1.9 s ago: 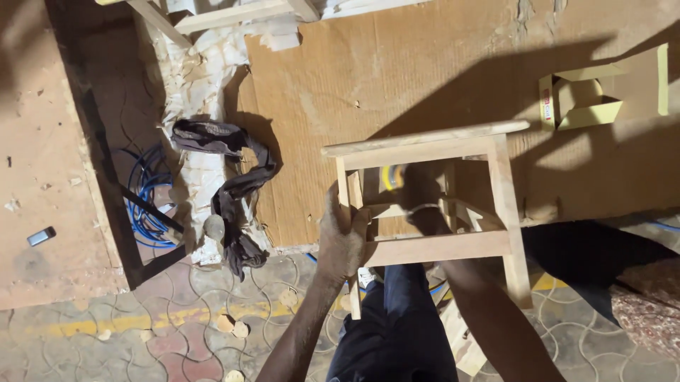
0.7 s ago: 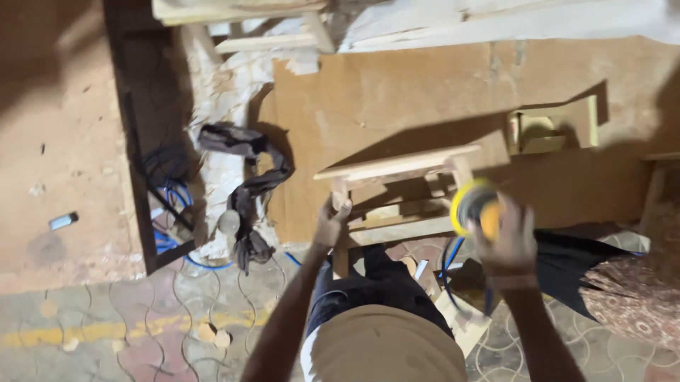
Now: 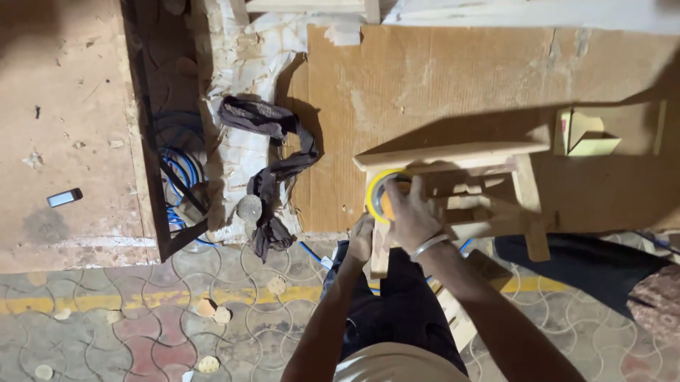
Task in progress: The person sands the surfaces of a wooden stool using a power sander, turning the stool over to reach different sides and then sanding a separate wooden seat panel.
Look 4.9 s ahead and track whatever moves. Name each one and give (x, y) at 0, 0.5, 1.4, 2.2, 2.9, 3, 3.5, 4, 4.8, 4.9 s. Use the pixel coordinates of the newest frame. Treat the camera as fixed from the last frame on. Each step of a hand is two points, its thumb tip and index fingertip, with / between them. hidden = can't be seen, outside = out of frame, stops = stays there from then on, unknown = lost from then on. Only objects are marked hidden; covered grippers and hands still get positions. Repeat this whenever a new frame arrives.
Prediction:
small wooden stool: (455, 199) (457, 198) (453, 205) (454, 198) (461, 195) (460, 196) (456, 195) (454, 197) (437, 188) (435, 187)
yellow and orange power sander: (390, 196) (384, 200) (380, 218) (405, 240) (436, 226) (471, 219) (549, 199) (487, 220) (506, 177) (493, 179)
left hand: (373, 223)/(381, 216) (384, 220)/(385, 212) (377, 217)/(383, 209) (360, 200)/(382, 199) (387, 208)/(387, 197) (389, 208)/(387, 198) (399, 221)/(394, 203) (393, 222)/(392, 204) (378, 205)/(383, 213) (381, 207)/(381, 211)
right hand: (389, 225)/(385, 184) (386, 227)/(380, 188) (373, 238)/(377, 214) (397, 265)/(405, 239) (430, 244)/(446, 217) (465, 230)/(486, 209) (531, 207)/(564, 195) (478, 233)/(501, 221) (495, 200)/(516, 164) (487, 204)/(503, 162)

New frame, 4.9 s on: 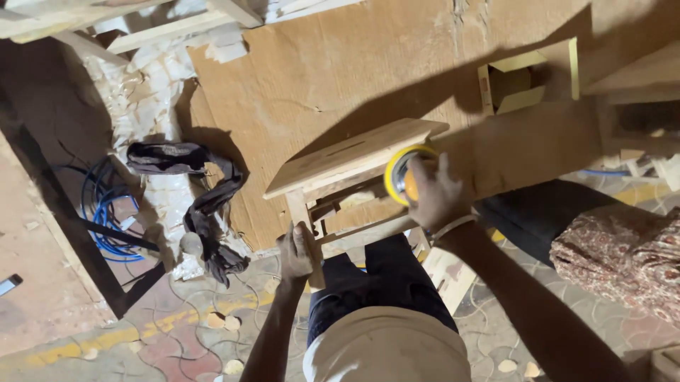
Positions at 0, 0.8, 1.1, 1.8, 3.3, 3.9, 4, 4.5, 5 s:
small wooden stool: (359, 191) (386, 189) (386, 187) (380, 191) (366, 187) (377, 189) (377, 186) (371, 183) (381, 183)
yellow and orange power sander: (411, 175) (345, 198) (319, 205) (443, 167) (489, 220) (366, 135) (315, 157) (401, 136) (274, 179)
left hand: (302, 228)/(308, 228) (294, 225)/(314, 205) (291, 226)/(313, 210) (303, 225)/(307, 212) (319, 224)/(301, 216) (329, 225)/(304, 211) (329, 224)/(303, 209) (322, 224)/(292, 206) (330, 224)/(298, 205)
right hand: (412, 202)/(417, 156) (350, 228)/(336, 189) (323, 237)/(308, 201) (432, 187)/(447, 144) (480, 228)/(501, 199) (357, 150)/(373, 126) (314, 172)/(315, 150) (390, 140)/(405, 104) (270, 182)/(269, 143)

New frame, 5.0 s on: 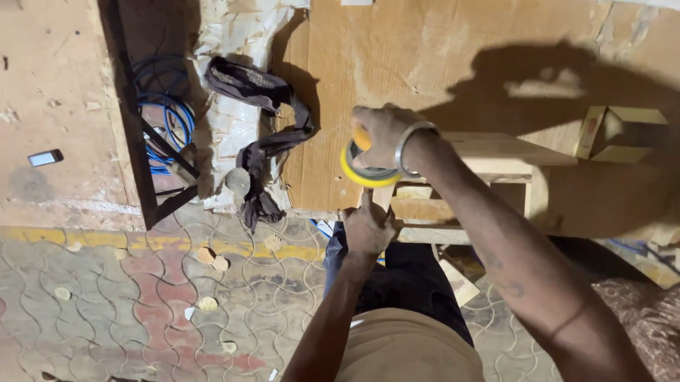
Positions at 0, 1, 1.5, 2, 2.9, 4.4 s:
small wooden stool: (462, 193) (466, 194) (457, 185) (463, 189) (469, 204) (468, 213)
yellow and orange power sander: (369, 158) (456, 147) (583, 195) (484, 234) (441, 182) (392, 200)
left hand: (393, 217)/(366, 188) (396, 214)/(379, 194) (386, 200)/(362, 176) (392, 199)/(364, 173) (410, 187)/(387, 164) (412, 192)/(393, 177)
right hand: (368, 161)/(372, 119) (444, 164)/(470, 132) (574, 201)/(603, 195) (473, 223)/(500, 216) (432, 181)/(448, 169) (386, 213)/(388, 202)

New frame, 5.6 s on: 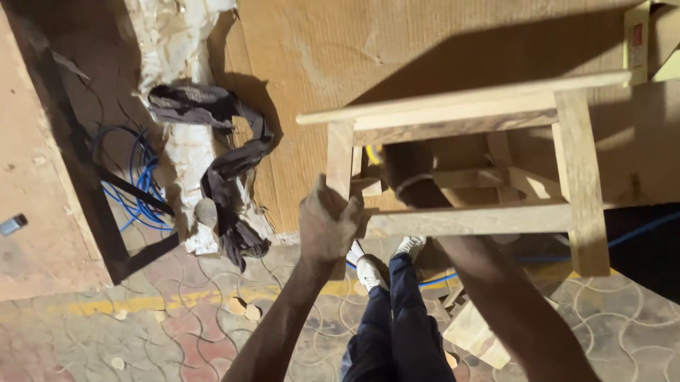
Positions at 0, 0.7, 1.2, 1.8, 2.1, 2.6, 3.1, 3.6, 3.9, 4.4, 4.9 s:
small wooden stool: (462, 170) (431, 169) (410, 175) (424, 183) (432, 162) (450, 184) (443, 196) (454, 185) (454, 185) (442, 158) (436, 182)
yellow and orange power sander: (385, 155) (363, 162) (430, 160) (530, 357) (666, 359) (400, 171) (324, 179) (335, 204) (334, 217) (307, 258) (506, 248)
left hand: (357, 203)/(337, 183) (337, 203)/(309, 185) (334, 200)/(305, 183) (478, 183)/(438, 155) (341, 157)/(351, 154) (365, 212)/(379, 209) (363, 216)/(372, 194) (372, 206)/(380, 177) (387, 229)/(373, 176) (370, 216)/(366, 181) (364, 210)/(361, 205)
right hand: (378, 151)/(385, 147) (359, 164)/(362, 161) (424, 175)/(432, 156) (525, 352)/(564, 350) outside (403, 194)/(402, 120) (344, 216)/(312, 144) (365, 257)/(321, 192) (362, 265)/(312, 199) (335, 282)/(290, 247) (505, 280)/(508, 214)

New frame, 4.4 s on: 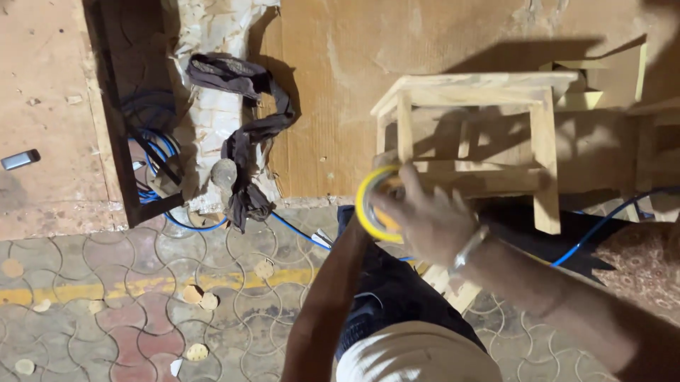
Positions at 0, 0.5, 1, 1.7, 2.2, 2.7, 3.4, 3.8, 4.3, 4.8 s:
small wooden stool: (473, 143) (465, 162) (474, 155) (470, 158) (461, 157) (461, 160) (466, 159) (468, 163) (469, 165) (470, 156)
yellow and orange power sander: (387, 205) (519, 202) (463, 194) (467, 185) (460, 192) (547, 219) (549, 219) (538, 147) (495, 139) (453, 134)
left hand: (412, 186)/(408, 160) (405, 182)/(404, 178) (415, 187)/(409, 174) (405, 175)/(405, 173) (399, 173)/(403, 169) (417, 167)/(396, 134) (410, 169)/(396, 133) (414, 169)/(403, 134) (416, 169)/(401, 143) (410, 167)/(408, 150)
right hand: (405, 225)/(377, 194) (517, 225)/(523, 178) (479, 227)/(470, 176) (475, 216)/(466, 171) (459, 235)/(460, 176) (538, 235)/(554, 196) (543, 237)/(554, 205) (537, 167)/(545, 124) (500, 159)/(494, 115) (465, 154)/(450, 116)

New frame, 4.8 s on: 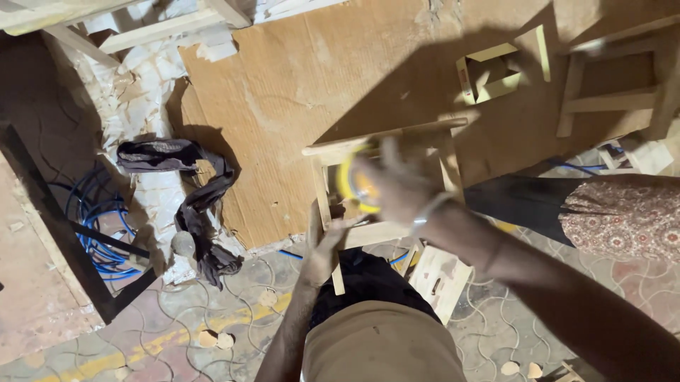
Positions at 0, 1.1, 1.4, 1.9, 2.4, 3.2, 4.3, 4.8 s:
small wooden stool: (390, 193) (399, 197) (396, 196) (394, 197) (378, 211) (393, 202) (387, 198) (378, 205)
yellow and orange power sander: (363, 180) (375, 249) (425, 221) (316, 246) (429, 164) (372, 140) (443, 124) (404, 143)
left hand: (329, 222)/(332, 196) (311, 206)/(341, 207) (304, 210)/(336, 204) (311, 207)/(335, 205) (336, 222)/(310, 193) (339, 219)/(312, 184) (339, 222)/(312, 186) (332, 217)/(309, 186)
right hand: (381, 196)/(355, 164) (383, 268)/(366, 244) (421, 239)/(403, 198) (339, 279)/(302, 232) (426, 194)/(434, 167) (381, 166)/(362, 106) (425, 148)/(448, 110) (403, 161)/(401, 114)

